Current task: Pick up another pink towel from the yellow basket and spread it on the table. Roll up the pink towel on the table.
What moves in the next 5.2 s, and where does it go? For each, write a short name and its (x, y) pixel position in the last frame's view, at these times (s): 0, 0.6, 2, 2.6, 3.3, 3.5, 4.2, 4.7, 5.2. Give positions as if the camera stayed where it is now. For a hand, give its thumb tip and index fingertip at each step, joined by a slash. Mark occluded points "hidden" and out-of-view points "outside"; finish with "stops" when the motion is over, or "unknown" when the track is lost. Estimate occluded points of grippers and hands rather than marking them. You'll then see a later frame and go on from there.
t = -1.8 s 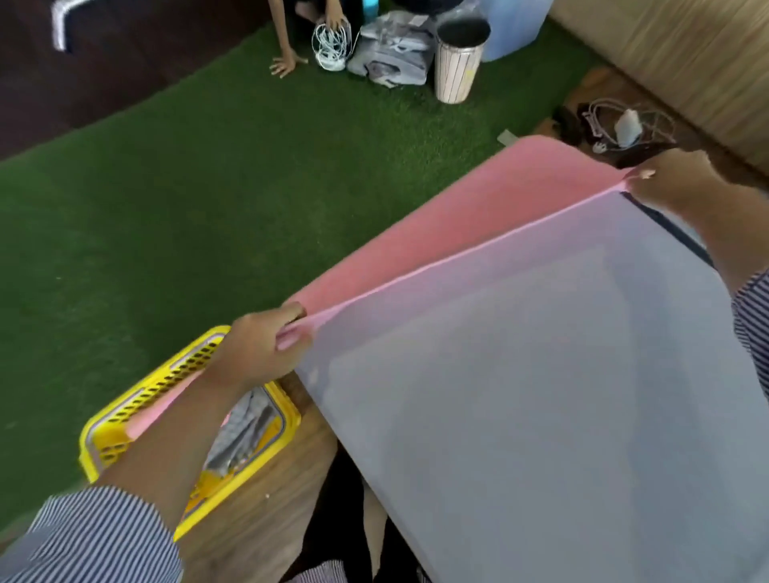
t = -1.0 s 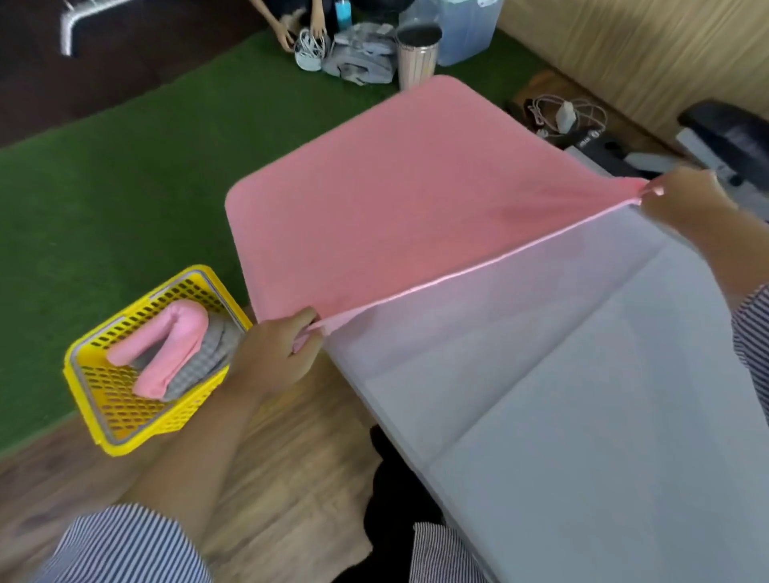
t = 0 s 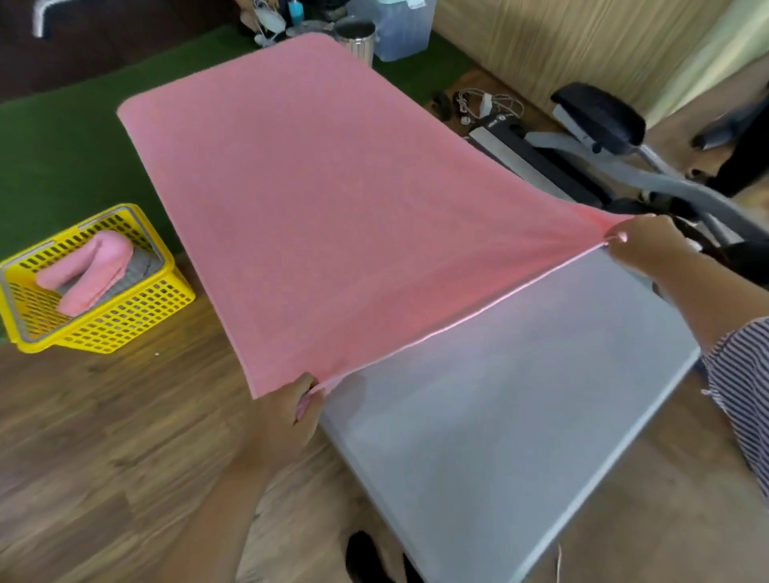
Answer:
large pink towel: (342, 210) (431, 256) (492, 277) (483, 275) (486, 277) (486, 276) (486, 275) (484, 274) (480, 273)
left hand: (324, 397)/(320, 409) (420, 505)/(416, 483) (453, 564)/(455, 559) (490, 571)/(468, 550) outside/(453, 561) (458, 572)/(464, 575) outside/(442, 560) (469, 579)/(454, 559) outside/(437, 554)
right hand: (626, 241)/(618, 244) (675, 303)/(659, 300) (696, 326)/(701, 323) (699, 341)/(687, 332) (693, 326)/(686, 324) (692, 331)/(687, 331) (694, 320)/(681, 318) (692, 331)/(674, 322) (689, 318)/(673, 312)

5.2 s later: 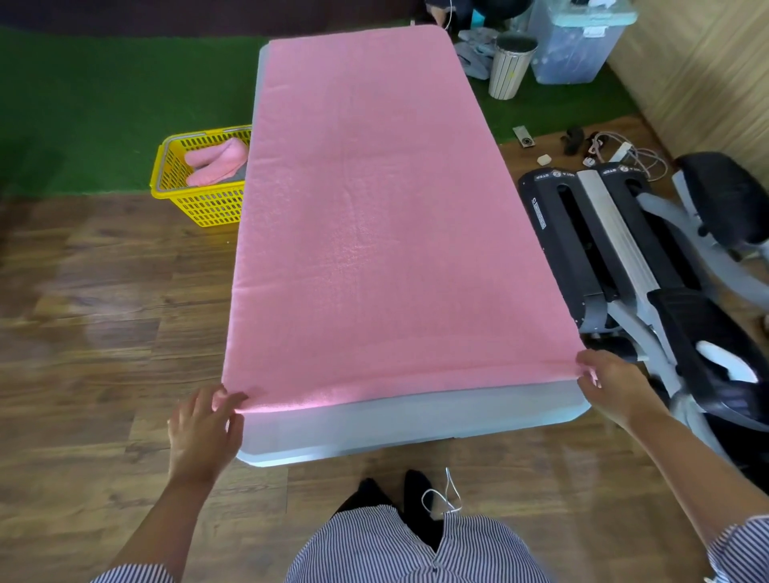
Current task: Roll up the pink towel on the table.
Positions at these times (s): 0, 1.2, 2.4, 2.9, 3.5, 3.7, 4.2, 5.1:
left hand: (228, 413)/(238, 398) (259, 402)/(260, 387) (242, 408)/(263, 383) (273, 385)/(273, 372) (271, 386)/(277, 374) (277, 390)/(278, 374) (265, 383)/(270, 369) (246, 386)/(255, 372)
right hand: (589, 376)/(577, 364) (582, 379)/(568, 356) (577, 372)/(564, 363) (566, 365)/(554, 346) (565, 360)/(553, 347) (557, 364)/(547, 346) (559, 355)/(549, 341) (554, 352)/(549, 336)

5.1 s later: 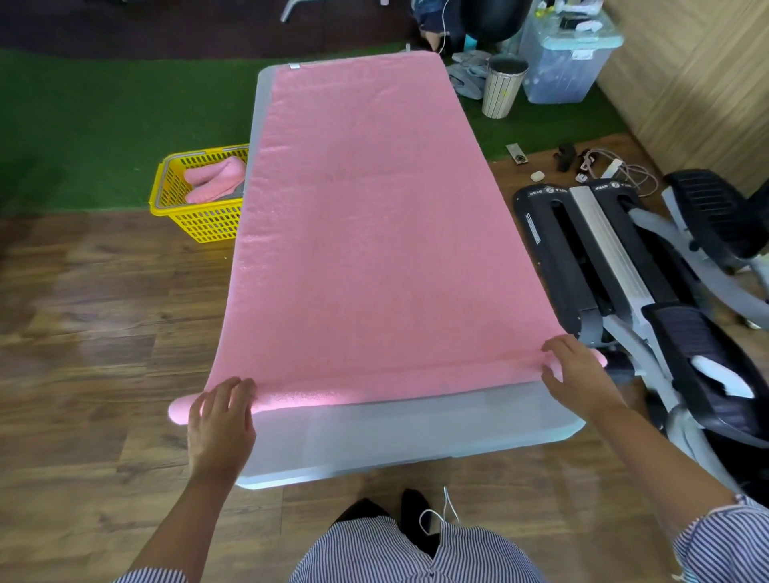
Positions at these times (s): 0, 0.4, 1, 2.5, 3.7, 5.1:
left hand: (237, 405)/(247, 391) (256, 411)/(257, 391) (235, 415)/(243, 397) (256, 394)/(262, 386) (242, 399)/(249, 395) (212, 413)/(222, 403)
right hand: (547, 369)/(541, 353) (554, 376)/(543, 356) (567, 373)/(557, 357) (555, 366)/(540, 355) (557, 368)/(541, 360) (532, 371)/(517, 350)

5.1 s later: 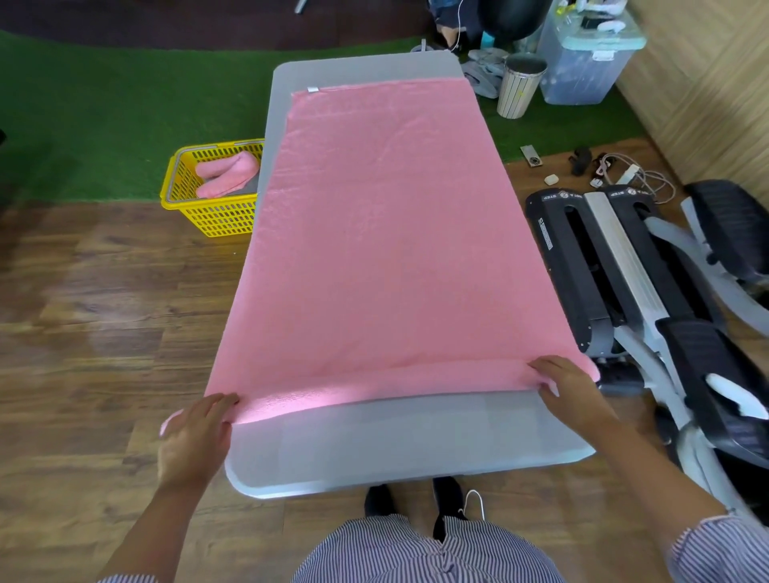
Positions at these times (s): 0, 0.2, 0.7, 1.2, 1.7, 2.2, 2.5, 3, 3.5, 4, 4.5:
large pink towel: (389, 252) (388, 258) (390, 261) (396, 262) (394, 267) (393, 269) (405, 267) (410, 271) (410, 271) (410, 271) (398, 252)
left hand: (223, 423)/(233, 411) (222, 428)/(233, 417) (235, 418)/(245, 409) (237, 407)/(238, 392) (212, 418)/(232, 403) (251, 428)/(274, 396) (282, 422)/(290, 381) (186, 341)/(201, 318) (180, 223)/(198, 210) (224, 139)/(230, 142) (288, 110)/(304, 113)
right hand: (548, 390)/(533, 368) (549, 390)/(539, 375) (570, 394)/(558, 384) (567, 396)/(547, 376) (524, 399)/(510, 383) (449, 411)/(438, 382) (370, 409)/(368, 381) (268, 353)/(283, 330) (243, 277)/(264, 263) (256, 210)/(272, 198) (282, 172)/(295, 175)

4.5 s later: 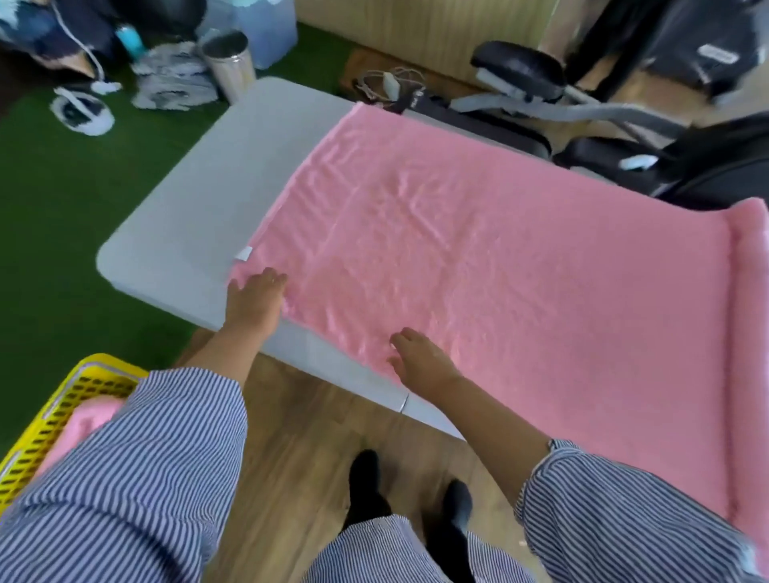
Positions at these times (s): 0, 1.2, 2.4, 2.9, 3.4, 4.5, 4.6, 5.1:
large pink towel: (529, 288) (494, 299) (696, 356) (627, 330) (639, 322) (704, 290) (715, 283) (711, 282)
left hand: (264, 295)/(279, 277) (413, 312)/(417, 285) outside outside (768, 419)/(739, 396) outside/(741, 437) outside/(750, 445) outside/(737, 469)
right hand: (391, 355)/(393, 341) (478, 358)/(486, 331) outside outside outside/(739, 337) (753, 240)/(737, 232) (752, 241)/(737, 239) (747, 245)/(732, 246)

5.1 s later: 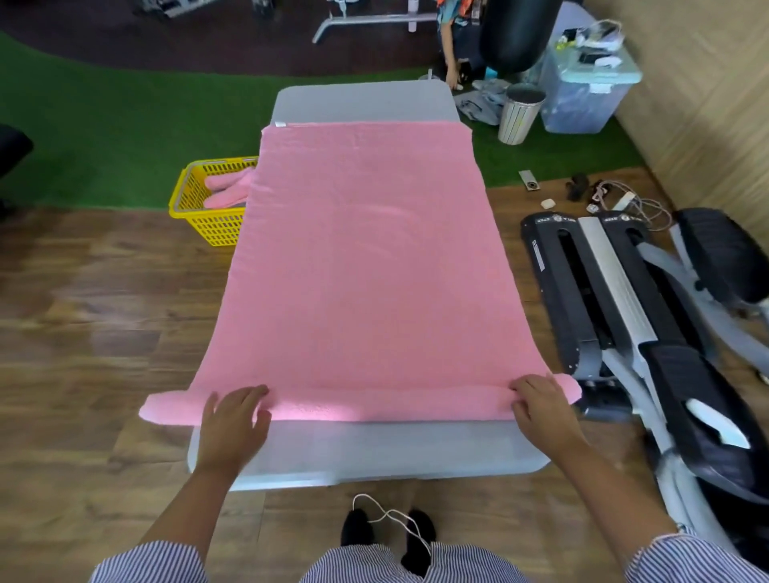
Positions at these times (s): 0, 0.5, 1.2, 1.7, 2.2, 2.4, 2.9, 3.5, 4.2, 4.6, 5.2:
large pink towel: (370, 274) (361, 275) (357, 276) (356, 289) (355, 280) (352, 289) (355, 283) (357, 289) stops
left hand: (260, 410)/(260, 399) (255, 408)/(260, 394) (254, 402)/(260, 390) (241, 406)/(256, 396) (252, 410)/(257, 389) (246, 408)/(255, 400) (255, 414)/(259, 383) (245, 386)/(251, 376) (245, 393)/(252, 377) (253, 410)/(258, 390) (260, 413)/(259, 381)
right hand: (521, 404)/(514, 396) (521, 403)/(513, 394) (507, 398)/(500, 383) (503, 411)/(498, 392) (491, 406)/(486, 381) (491, 409)/(488, 395) (497, 407)/(493, 376) (501, 393)/(496, 375) (502, 390)/(495, 373) (495, 405)/(490, 380) (493, 396)/(486, 367)

